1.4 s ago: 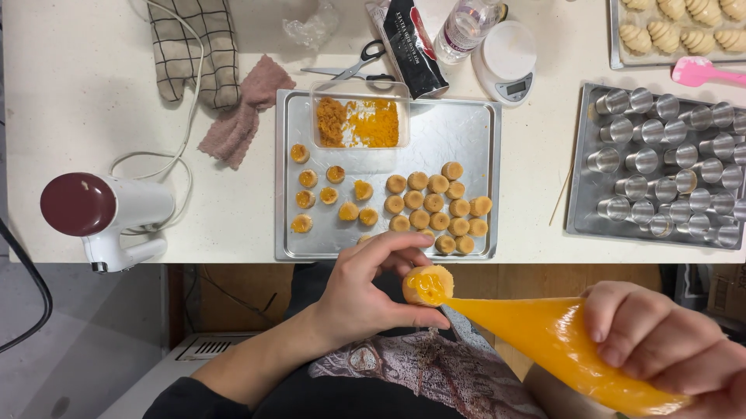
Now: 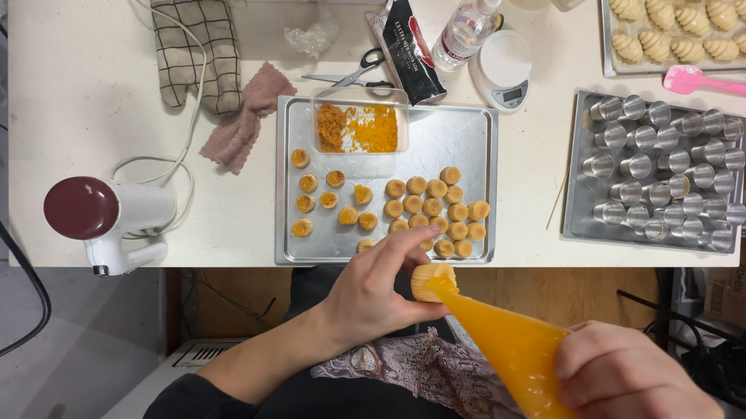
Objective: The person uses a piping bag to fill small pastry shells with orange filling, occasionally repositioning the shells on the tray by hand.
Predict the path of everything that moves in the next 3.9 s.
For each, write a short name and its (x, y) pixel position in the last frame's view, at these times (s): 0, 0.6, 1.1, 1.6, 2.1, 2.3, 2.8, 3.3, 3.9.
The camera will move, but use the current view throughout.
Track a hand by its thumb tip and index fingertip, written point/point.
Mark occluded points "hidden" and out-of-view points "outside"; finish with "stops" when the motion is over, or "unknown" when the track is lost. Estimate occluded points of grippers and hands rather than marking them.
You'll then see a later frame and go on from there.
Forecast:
orange-filled piping bag: (522, 355) (561, 345) (572, 354) (573, 349) (567, 346) (589, 341) (582, 323) (579, 328) (580, 339)
ridged cone pastry shell: (434, 283) (436, 291) (440, 290) (442, 292) (444, 296) (442, 298) (443, 298) (440, 297) (440, 307)
left hand: (448, 313)/(435, 230) (446, 329)/(430, 242) (447, 332)/(433, 240) (445, 334)/(433, 242) (441, 338)/(435, 248) (440, 342)/(437, 250) (441, 341)/(439, 249) (438, 338)/(433, 248) (439, 348)/(437, 257)
right hand: outside/(597, 414) (745, 387)/(671, 390) (712, 414)/(684, 410) (729, 404)/(697, 404) (728, 395)/(680, 382) outside/(704, 392) outside/(683, 355) (735, 356)/(684, 359) outside/(692, 375)

